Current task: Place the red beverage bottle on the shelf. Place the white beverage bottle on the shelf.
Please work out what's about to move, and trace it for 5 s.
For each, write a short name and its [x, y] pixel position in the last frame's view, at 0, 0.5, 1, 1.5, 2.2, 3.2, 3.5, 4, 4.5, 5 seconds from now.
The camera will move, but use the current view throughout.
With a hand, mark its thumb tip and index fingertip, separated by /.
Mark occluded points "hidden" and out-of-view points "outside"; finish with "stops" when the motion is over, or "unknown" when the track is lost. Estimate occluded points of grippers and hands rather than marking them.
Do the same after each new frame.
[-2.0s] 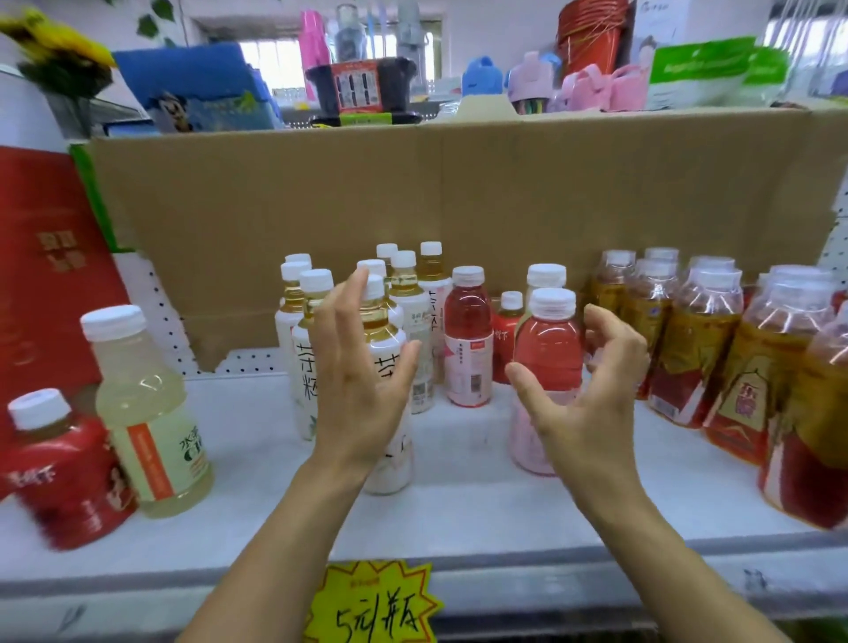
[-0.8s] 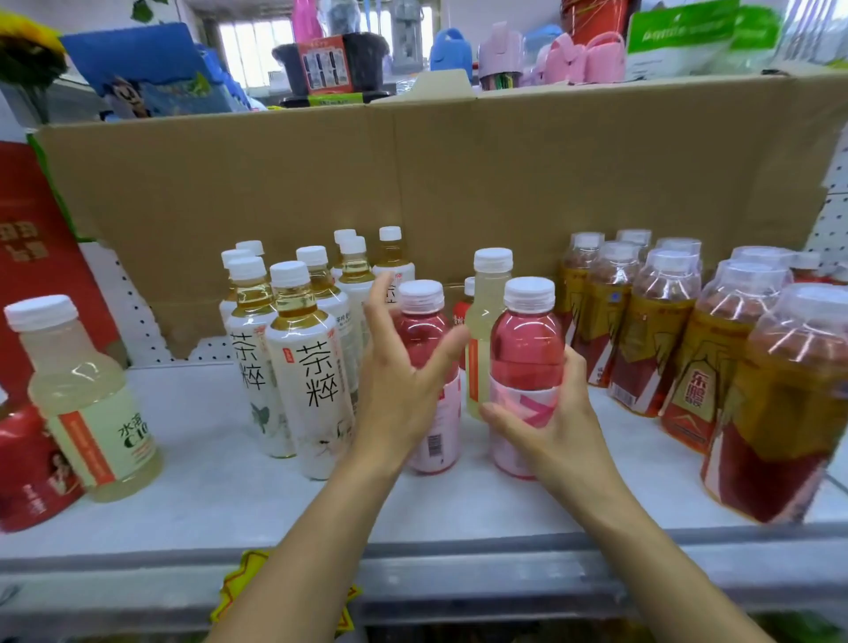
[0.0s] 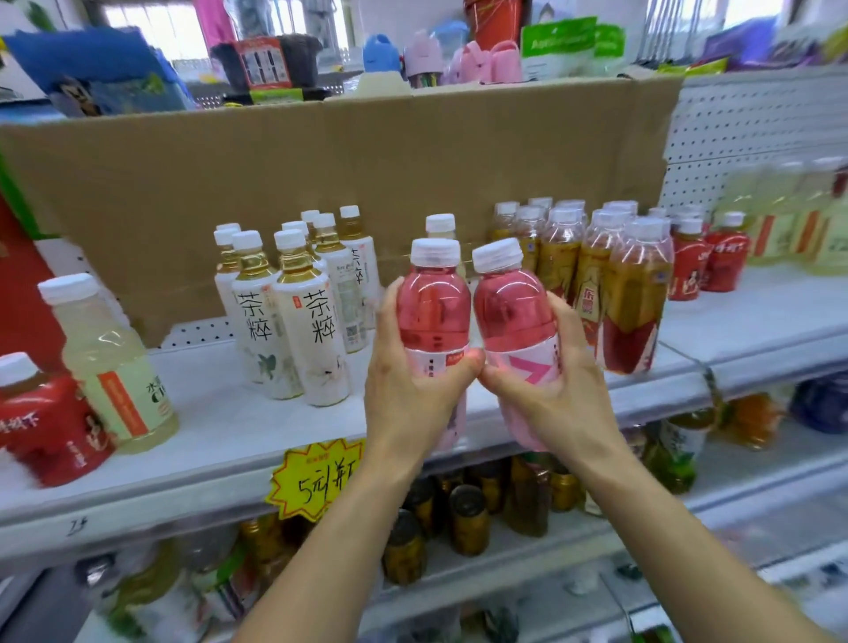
pink drink bottle: [518, 345] [758, 511] outside outside outside outside stops
pink drink bottle: [435, 342] [608, 491] outside outside outside outside stops
left hand: [487, 355]/[414, 278] [705, 507]/[604, 410] outside outside outside outside outside outside outside outside
right hand: [473, 364]/[523, 287] [714, 525]/[765, 447] outside outside outside outside outside outside outside outside

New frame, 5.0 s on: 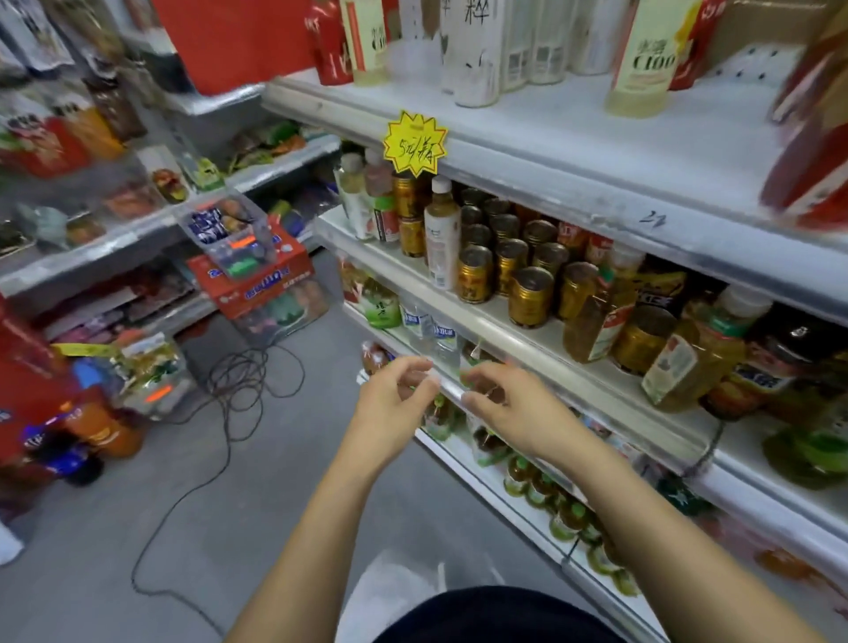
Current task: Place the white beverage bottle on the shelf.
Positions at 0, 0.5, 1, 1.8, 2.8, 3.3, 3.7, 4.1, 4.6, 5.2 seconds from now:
pale yellow C100 bottle: [364, 33] [364, 33] [364, 33] [394, 12] outside [482, 224] [757, 451] outside hidden hidden
pale yellow C100 bottle: [652, 50] [652, 50] [652, 50] outside [613, 21] [591, 320] outside outside hidden hidden
left hand: [436, 378]/[436, 367] [380, 222]/[386, 212] [330, 71]/[336, 58] outside [372, 2]/outside [464, 224]/[475, 205] [824, 514]/[781, 432] unknown
right hand: [462, 393]/[457, 374] [399, 241]/[399, 228] [352, 76]/[343, 58] outside outside [494, 244]/[545, 250] outside unknown

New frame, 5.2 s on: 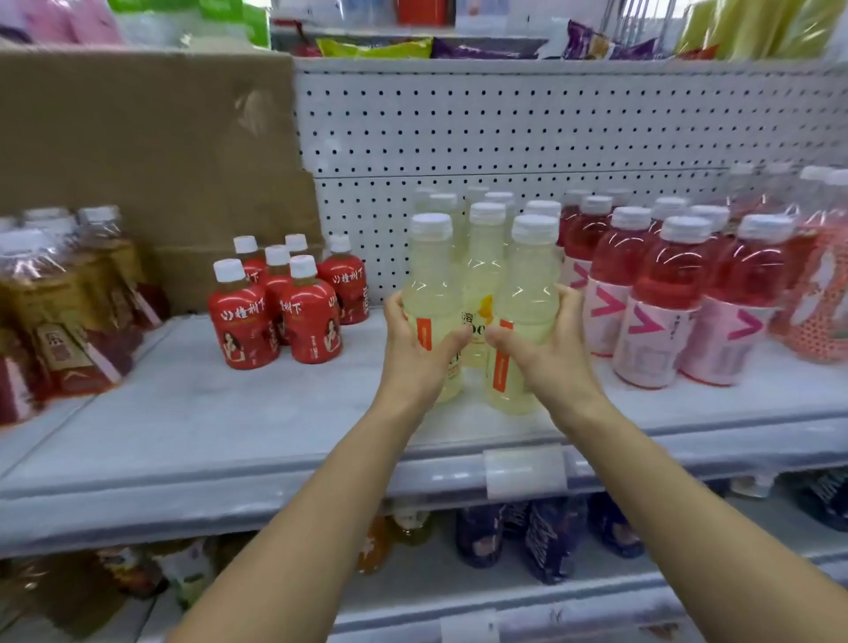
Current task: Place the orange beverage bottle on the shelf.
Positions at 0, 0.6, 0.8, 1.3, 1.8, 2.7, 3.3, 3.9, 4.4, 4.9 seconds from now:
pale yellow C100 bottle: [523, 316] [520, 303] [504, 312] stops
left hand: [471, 330]/[423, 292] [464, 384]/[428, 337] [449, 432]/[406, 385] outside outside outside outside outside outside outside
right hand: [486, 335]/[536, 295] [488, 384]/[520, 337] [495, 428]/[517, 383] outside outside outside outside outside outside outside

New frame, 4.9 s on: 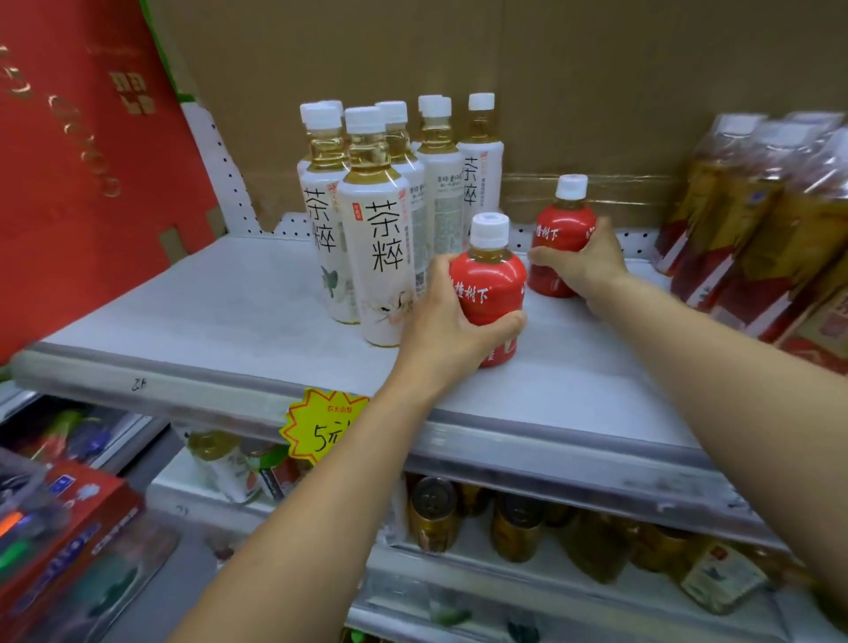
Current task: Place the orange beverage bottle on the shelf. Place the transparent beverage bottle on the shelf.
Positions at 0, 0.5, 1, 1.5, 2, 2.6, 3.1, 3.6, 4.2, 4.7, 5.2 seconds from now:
small red bottle: [486, 292] [470, 315] outside outside outside outside outside hidden hidden hidden hidden
small red bottle: [562, 237] [621, 309] outside hidden outside outside hidden hidden hidden hidden hidden
white-label tea bottle: [378, 229] [378, 229] [378, 229] [378, 229] [378, 229] [378, 229] [378, 229] [378, 229] [350, 238] [294, 226] [290, 222]
white-label tea bottle: [411, 206] [411, 206] [411, 206] [411, 206] [411, 206] [411, 206] [411, 206] [411, 206] [393, 210] [347, 208] [345, 210]
left hand: [523, 315]/[470, 258] [533, 337]/[463, 266] outside/[614, 524] outside outside outside outside [448, 288]/[316, 199] [382, 275]/[283, 177] [329, 263]/[252, 176] [327, 249]/[260, 187]
right hand: [529, 255]/[576, 225] [559, 330]/[634, 268] outside outside outside outside outside [459, 297]/[491, 231] [381, 272]/[418, 193] [317, 261]/[353, 199] [327, 234]/[350, 196]

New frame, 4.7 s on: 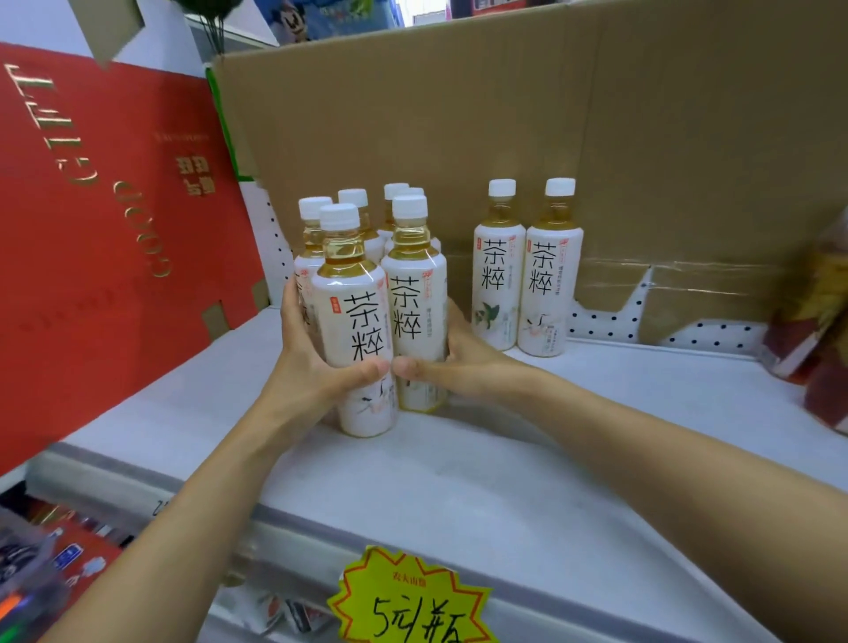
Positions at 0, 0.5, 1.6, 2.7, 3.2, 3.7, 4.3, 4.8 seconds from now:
white-label tea bottle: [354, 322] [352, 319] [483, 291] [473, 271] [473, 271] [473, 271] [473, 271] hidden
white-label tea bottle: [416, 305] [414, 306] [550, 295] [530, 274] [530, 274] hidden hidden hidden
white-label tea bottle: [311, 285] [311, 285] [311, 285] [298, 300] [317, 310] [436, 315] [459, 318] [474, 308]
white-label tea bottle: [507, 285] [507, 285] [507, 285] [401, 287] [459, 320] [531, 342] [535, 333] [546, 318]
left hand: [393, 367]/[311, 266] [392, 353]/[321, 280] [510, 252]/[518, 181] [321, 207]/[353, 192] [357, 194]/[362, 217] [474, 193]/[481, 206] [495, 381]/[455, 291] [492, 370]/[465, 299]
right hand: [382, 369]/[417, 287] [391, 332]/[416, 286] [523, 317]/[554, 281] [366, 216]/[403, 194] [469, 214]/[462, 226] [502, 225]/[502, 210] [480, 401]/[545, 346] [514, 387]/[550, 342]

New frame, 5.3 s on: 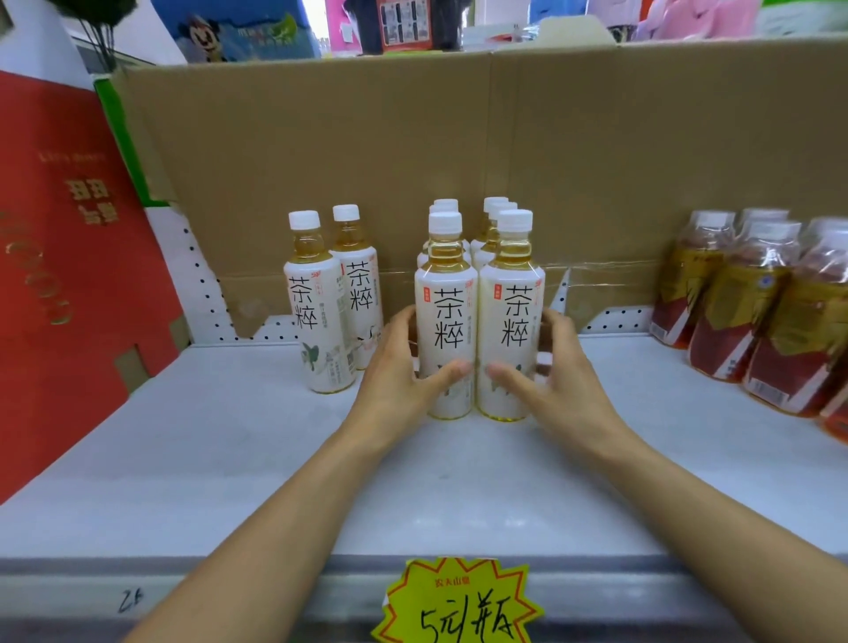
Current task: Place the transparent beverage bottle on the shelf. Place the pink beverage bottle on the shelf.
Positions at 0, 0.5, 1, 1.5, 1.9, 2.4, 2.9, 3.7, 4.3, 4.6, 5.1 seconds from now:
white-label tea bottle: [318, 304] [316, 305] [274, 317] [300, 334] [423, 360] [448, 347] [440, 345] [460, 357] [460, 357] [460, 357] hidden
white-label tea bottle: [356, 289] [356, 289] [332, 291] [356, 356] [545, 366] [532, 346] stops
orange energy drink bottle: hidden hidden hidden hidden hidden hidden hidden outside [702, 344] [755, 336] [755, 336]
orange energy drink bottle: hidden hidden hidden hidden hidden hidden hidden outside outside [830, 357] [777, 359]
left hand: [471, 361]/[424, 302] [361, 308]/[320, 284] [311, 352]/[284, 313] [339, 382]/[311, 327] [472, 422]/[423, 352] [490, 431]/[446, 361] [480, 425]/[441, 365] outside [737, 376]/[670, 286] [844, 295]/[826, 182] [808, 284]/[790, 253]
right hand: [487, 364]/[522, 311] [332, 197]/[336, 147] [306, 225]/[314, 217] [312, 255]/[332, 258] [517, 260]/[533, 241] [498, 426]/[532, 361] [487, 422]/[528, 361] outside outside [847, 377]/[835, 336] outside

